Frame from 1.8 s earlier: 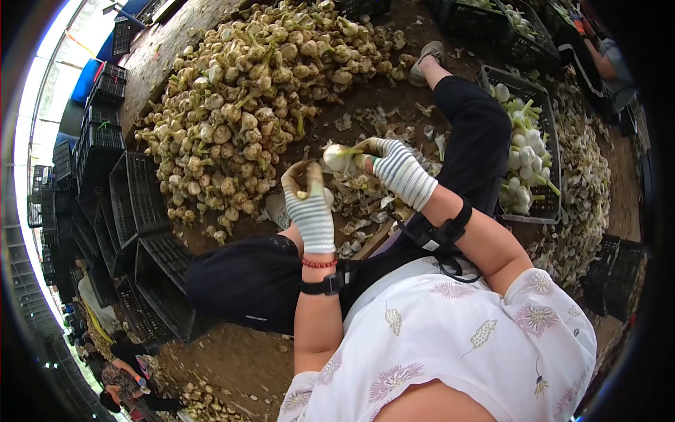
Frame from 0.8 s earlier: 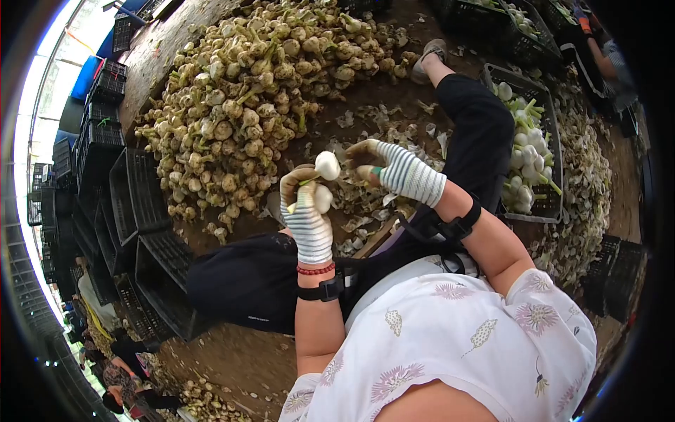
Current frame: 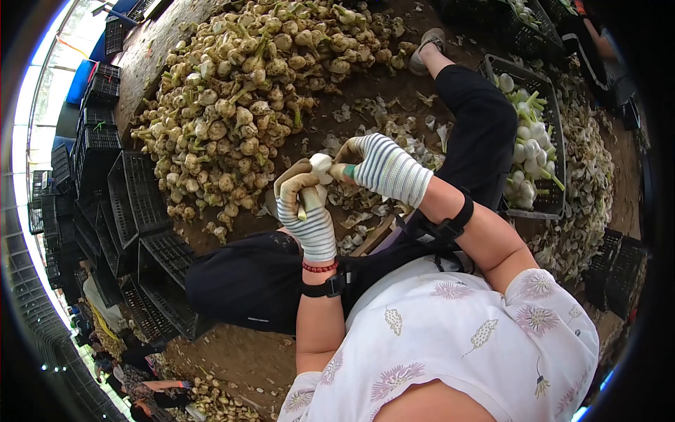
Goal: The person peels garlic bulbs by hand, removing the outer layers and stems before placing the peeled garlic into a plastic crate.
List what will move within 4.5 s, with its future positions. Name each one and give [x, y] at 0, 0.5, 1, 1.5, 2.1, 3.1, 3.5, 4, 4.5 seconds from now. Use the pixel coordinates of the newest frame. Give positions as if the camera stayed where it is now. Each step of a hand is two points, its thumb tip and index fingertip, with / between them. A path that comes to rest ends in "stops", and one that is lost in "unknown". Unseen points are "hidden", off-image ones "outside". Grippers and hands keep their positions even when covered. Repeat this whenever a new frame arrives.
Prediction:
small white garlic bulb: [317, 195] [320, 192] [321, 193] [339, 175] hidden hidden hidden hidden hidden
garlic bulb with stem: [321, 168] [324, 165] [325, 166] [340, 153] hidden hidden hidden hidden hidden
large garlic bulb with stem: hidden hidden hidden hidden hidden hidden [213, 96] [256, 196] [275, 197]
left hand: [306, 183]/[313, 180] [306, 176]/[310, 174] [308, 177]/[311, 172] [335, 160]/[328, 151] [320, 159]/[308, 151] [250, 220]/[247, 209] [252, 215]/[251, 208] [263, 204]/[247, 188] [300, 198]/[251, 193]
right hand: [335, 173]/[341, 164] [359, 157]/[359, 155] [343, 161]/[342, 158] [348, 139]/[335, 152] outside [234, 114]/[235, 102] [213, 112]/[218, 98] [281, 189]/[271, 176] [270, 174]/[273, 168]

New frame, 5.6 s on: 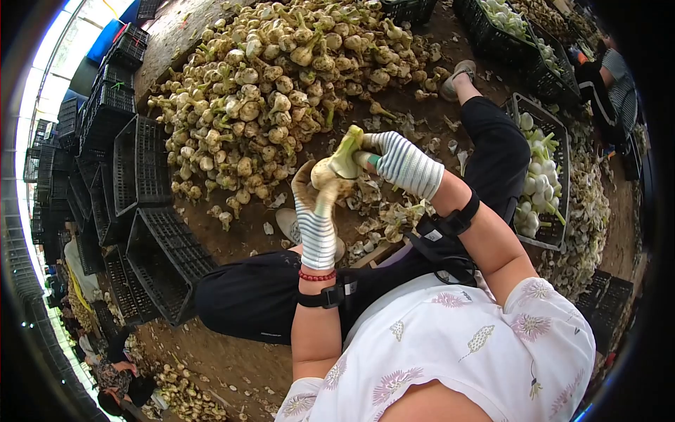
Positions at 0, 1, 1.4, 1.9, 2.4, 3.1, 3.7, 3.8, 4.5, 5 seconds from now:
large garlic bulb with stem: [332, 174] [344, 163] [370, 154] [380, 154] [552, 155] hidden hidden hidden hidden hidden
garlic bulb with long stem: [377, 109] [377, 109] [377, 109] [377, 109] [377, 109] [378, 103] [341, 159] [346, 160] [366, 167] [381, 175]
left hand: [335, 180]/[317, 163] [320, 166]/[323, 166] [374, 167]/[366, 158] [363, 169]/[361, 163] [382, 155]/[369, 140] [341, 154]/[337, 151] [359, 165]/[330, 145] [362, 173]/[334, 147] [376, 177]/[350, 156] [371, 161]/[367, 159]
right hand: [356, 158]/[349, 156] [423, 164]/[417, 154] [389, 161]/[389, 150] [430, 161]/[430, 155] [544, 155]/[550, 142] [377, 110]/[373, 100] [359, 141]/[355, 148] [358, 142]/[353, 140] [385, 162]/[376, 154] [400, 184]/[390, 175]

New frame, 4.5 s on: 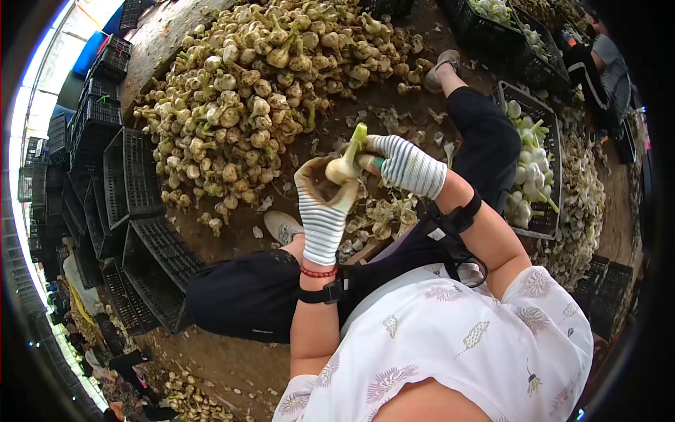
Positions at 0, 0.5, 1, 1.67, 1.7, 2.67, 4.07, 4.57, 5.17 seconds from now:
garlic bulb with long stem: [342, 170] [359, 176] [364, 161] [373, 157] [375, 155] [405, 155] hidden hidden hidden
small garlic bulb with stem: [404, 89] [404, 89] [404, 89] [404, 89] [404, 89] [404, 89] [346, 167] stops
left hand: [353, 179]/[325, 159] [347, 163]/[344, 160] [349, 158]/[348, 153] [370, 167]/[364, 155] [370, 167]/[364, 155] [361, 158]/[353, 147] [351, 159]/[337, 143] [352, 171]/[332, 147] [354, 169]/[337, 150]
right hand: [361, 163]/[351, 156] [379, 184]/[369, 176] [399, 161]/[395, 151] [392, 150]/[395, 144] [395, 149]/[398, 144] [395, 159]/[389, 151] [374, 133]/[366, 125] [354, 140]/[341, 139] [368, 153]/[361, 152]

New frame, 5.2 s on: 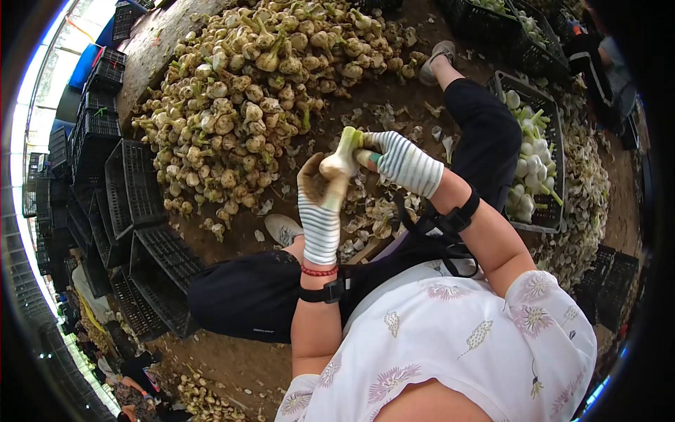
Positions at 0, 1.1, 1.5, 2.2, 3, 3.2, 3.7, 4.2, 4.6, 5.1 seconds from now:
small garlic bulb with stem: [336, 167] [341, 153] [354, 130] [353, 9] hidden hidden hidden hidden hidden hidden
small garlic bulb with green stem: hidden hidden hidden hidden [372, 125] [346, 143] [360, 160] [363, 172] [358, 164] [362, 148]
left hand: [342, 175]/[326, 156] [313, 163]/[328, 157] [346, 145]/[345, 138] [372, 151]/[373, 144] [367, 145]/[345, 129] [365, 150]/[337, 132] [385, 175]/[349, 144] [335, 152]/[336, 146] [340, 158]/[344, 160] [336, 145]/[347, 146]
right hand: [357, 158]/[351, 157] [371, 158]/[362, 146] [366, 142]/[361, 135] [378, 3]/[363, 8] [382, 110]/[376, 113] [358, 116]/[348, 124] [369, 141]/[363, 149] [390, 175]/[377, 172] [393, 171]/[383, 169] [398, 145]/[389, 133]

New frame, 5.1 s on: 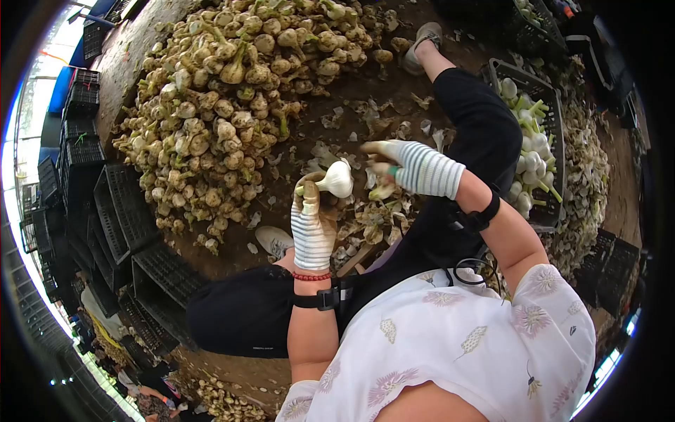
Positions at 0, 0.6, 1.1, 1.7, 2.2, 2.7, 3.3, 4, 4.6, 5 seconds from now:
small garlic bulb with green stem: [337, 179] [331, 173] [336, 183] [312, 223] [315, 228] [325, 241] [299, 236] [324, 231] [349, 225] [344, 194]
garlic bulb with thick green stem: [383, 57] [382, 58] [348, 121] [318, 191] [324, 194] [321, 200] [310, 193] [323, 184] [476, 136] hidden
left hand: [308, 182]/[322, 176] [297, 160]/[316, 164] [328, 165]/[317, 153] [340, 207]/[294, 188] [346, 213]/[301, 191] [296, 208]/[306, 188] [280, 208]/[283, 203] [329, 223]/[324, 219] [350, 200]/[338, 177] [334, 168]/[333, 159]
right hand: [379, 167]/[369, 151] [380, 77]/[375, 69] [348, 102]/[343, 102] [318, 181]/[314, 165] [324, 187]/[319, 178] [351, 203]/[342, 199] [395, 182]/[385, 173] [357, 161]/[358, 152] [475, 154]/[484, 118] [463, 61]/[460, 46]

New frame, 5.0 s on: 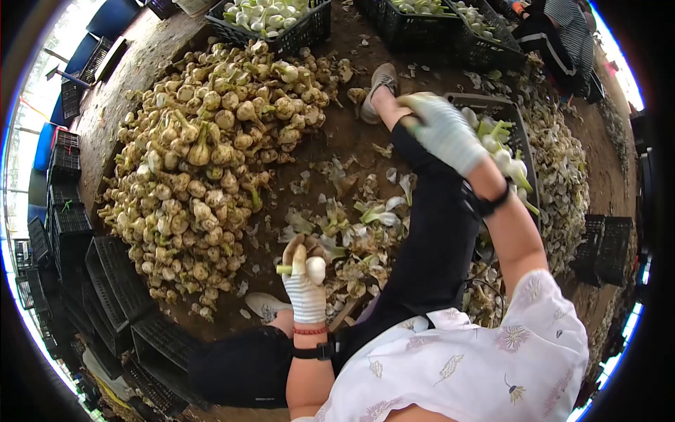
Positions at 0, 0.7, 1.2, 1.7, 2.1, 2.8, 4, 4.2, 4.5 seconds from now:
small garlic bulb with green stem: [314, 270] [307, 252] [296, 299] [303, 304] [281, 282] [295, 317] [324, 316] [328, 293] [345, 280]
large garlic bulb with green stem: [356, 96] [312, 170] [290, 273] [301, 280] [308, 288] [304, 287] [390, 242] [516, 148] hidden
left hand: [301, 249]/[300, 238] [301, 236]/[286, 222] [307, 281]/[269, 267] [324, 289]/[280, 268] [274, 271]/[277, 258] [286, 298]/[283, 290] [320, 297]/[307, 278] [309, 278]/[318, 262] [309, 279]/[334, 254]
right hand: [411, 118]/[406, 102] [313, 158]/[306, 155] [287, 258]/[286, 244] [307, 272]/[301, 262] [329, 280]/[321, 273] [362, 228]/[357, 215] [392, 263]/[383, 226] [505, 159]/[521, 127] [416, 265]/[420, 211]

